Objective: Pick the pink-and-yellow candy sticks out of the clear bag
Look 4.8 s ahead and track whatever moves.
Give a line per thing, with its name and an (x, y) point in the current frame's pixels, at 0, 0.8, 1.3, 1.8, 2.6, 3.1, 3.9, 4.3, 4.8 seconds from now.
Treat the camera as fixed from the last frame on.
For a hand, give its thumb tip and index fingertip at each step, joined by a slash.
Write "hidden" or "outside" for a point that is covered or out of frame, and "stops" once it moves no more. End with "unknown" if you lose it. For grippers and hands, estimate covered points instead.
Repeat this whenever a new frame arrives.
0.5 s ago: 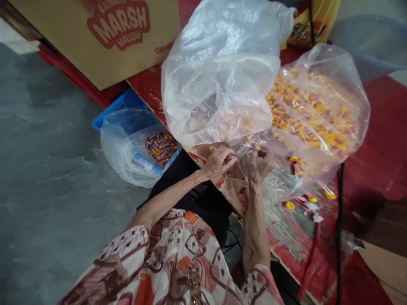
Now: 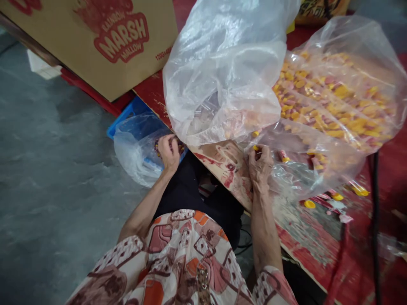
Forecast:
pink-and-yellow candy stick: (257, 150) (250, 152) (246, 153) (237, 151) (239, 159) (243, 162) (236, 165) (231, 165) (228, 160)
pink-and-yellow candy stick: (284, 157) (284, 157) (284, 157) (284, 157) (284, 157) (284, 157) (267, 156) (268, 155) (273, 152)
left hand: (175, 138)/(176, 136) (238, 152)/(238, 149) (238, 144)/(233, 147) (235, 145)/(230, 147) (243, 155)/(241, 155) (250, 160)/(244, 162) (241, 159)/(246, 161) (228, 156)/(233, 153) (201, 111)/(196, 112)
right hand: (253, 151)/(253, 149) (259, 144)/(252, 152) (257, 144)/(250, 152) (247, 146)/(243, 154) (284, 155)/(282, 152) (297, 157)/(295, 150) (264, 157)/(263, 150) stops

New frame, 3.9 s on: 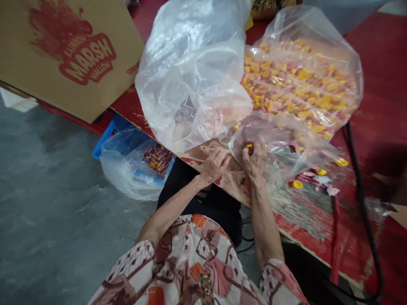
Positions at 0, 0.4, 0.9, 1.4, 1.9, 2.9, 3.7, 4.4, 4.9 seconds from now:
pink-and-yellow candy stick: (224, 162) (219, 162) (215, 158) (210, 154) (229, 152) (241, 157) (237, 158) (233, 159) (236, 154)
pink-and-yellow candy stick: (249, 147) (250, 147) (253, 143) (245, 146) (250, 147) (259, 148) hidden hidden hidden
pink-and-yellow candy stick: hidden hidden hidden (260, 142) (260, 142) (260, 142) (261, 140) (259, 145) (251, 142)
left hand: (226, 155)/(231, 156) (214, 154)/(219, 151) (181, 116)/(177, 117) (216, 141)/(218, 137) (227, 152)/(226, 151) (250, 146)/(251, 146) unknown
right hand: (249, 148)/(246, 142) (246, 147)/(244, 143) (247, 145)/(245, 143) (243, 144)/(240, 147) (242, 148)/(238, 145) (266, 142)/(266, 129) (265, 143)/(263, 139) (262, 141)/(261, 143) (252, 145)/(248, 139)

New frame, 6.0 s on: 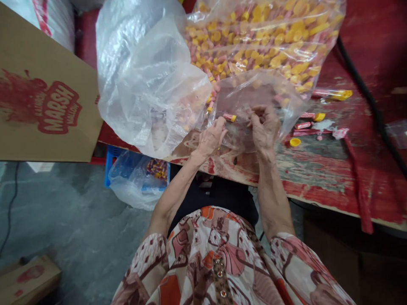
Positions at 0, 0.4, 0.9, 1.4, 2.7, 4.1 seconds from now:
pink-and-yellow candy stick: hidden hidden hidden (211, 144) (219, 127) (154, 163)
left hand: (223, 130)/(225, 126) (228, 130)/(226, 128) (229, 129)/(227, 130) (207, 130)/(202, 125) (218, 128)/(220, 128) (154, 161)/(154, 162)
right hand: (250, 109)/(248, 110) (248, 114)/(242, 113) (250, 119)/(244, 116) (251, 122)/(246, 116) (248, 120)/(241, 117) (246, 122)/(240, 120)

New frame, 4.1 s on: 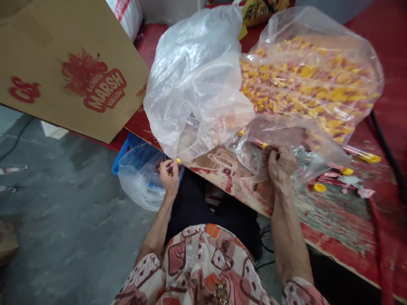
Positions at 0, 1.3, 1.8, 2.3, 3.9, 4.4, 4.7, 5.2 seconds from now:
left hand: (174, 161)/(173, 162) (199, 122)/(196, 121) (202, 122)/(199, 123) (195, 123)/(195, 122) (251, 156)/(248, 157) (253, 151)/(251, 149) (258, 158)/(256, 155) (253, 159)/(254, 158)
right hand: (273, 152)/(266, 149) (277, 143)/(272, 136) (261, 118)/(259, 119) unknown

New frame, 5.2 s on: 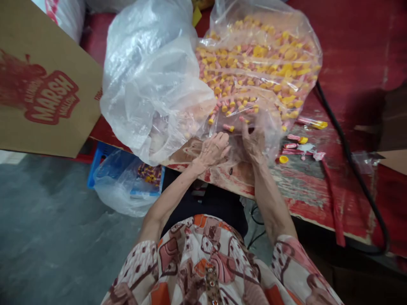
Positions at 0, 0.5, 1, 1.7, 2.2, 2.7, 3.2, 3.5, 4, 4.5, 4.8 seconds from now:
pink-and-yellow candy stick: hidden hidden hidden (193, 157) (200, 151) (207, 146) (211, 146) (210, 150) (214, 151) (217, 151) (219, 152)
pink-and-yellow candy stick: (228, 128) (220, 135) (218, 136) (226, 133) (228, 130) (230, 128) (233, 137) (226, 141) (229, 139) (232, 140) (234, 140)
left hand: (226, 145)/(226, 144) (206, 149)/(211, 141) (157, 136)/(158, 125) (201, 141)/(202, 137) (216, 131)/(219, 119) (208, 130)/(212, 127) (214, 131)/(215, 126) (217, 132)/(220, 129) (220, 135)/(221, 135) (236, 140)/(236, 139) (236, 134)/(231, 136)
right hand: (243, 119)/(242, 115) (217, 136)/(217, 135) (217, 138)/(215, 134) (226, 132)/(223, 130) (241, 124)/(239, 123) (229, 129)/(225, 130) (234, 135)/(231, 134) (230, 135)/(226, 139) (231, 142)/(233, 132) (256, 148)/(254, 142) (251, 144)/(245, 142)

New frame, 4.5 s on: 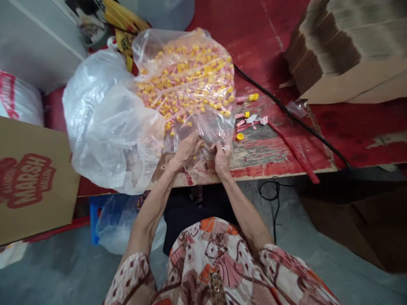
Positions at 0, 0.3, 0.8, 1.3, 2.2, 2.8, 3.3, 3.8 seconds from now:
pink-and-yellow candy stick: (190, 157) (191, 156) (191, 149) (192, 143) (193, 144) (194, 144) (194, 152) (194, 160)
left hand: (201, 140)/(201, 139) (197, 135)/(195, 139) (190, 135)/(190, 133) (183, 131)/(187, 129) (195, 138)/(202, 130) (188, 128)/(185, 124) (189, 139)/(195, 132) (187, 150)/(185, 145)
right hand: (217, 139)/(215, 135) (212, 138)/(208, 138) (209, 144)/(204, 143) (198, 114)/(202, 114) (205, 120)/(209, 123) (208, 117)/(208, 121) (209, 119)/(209, 122) (210, 122)/(209, 126)

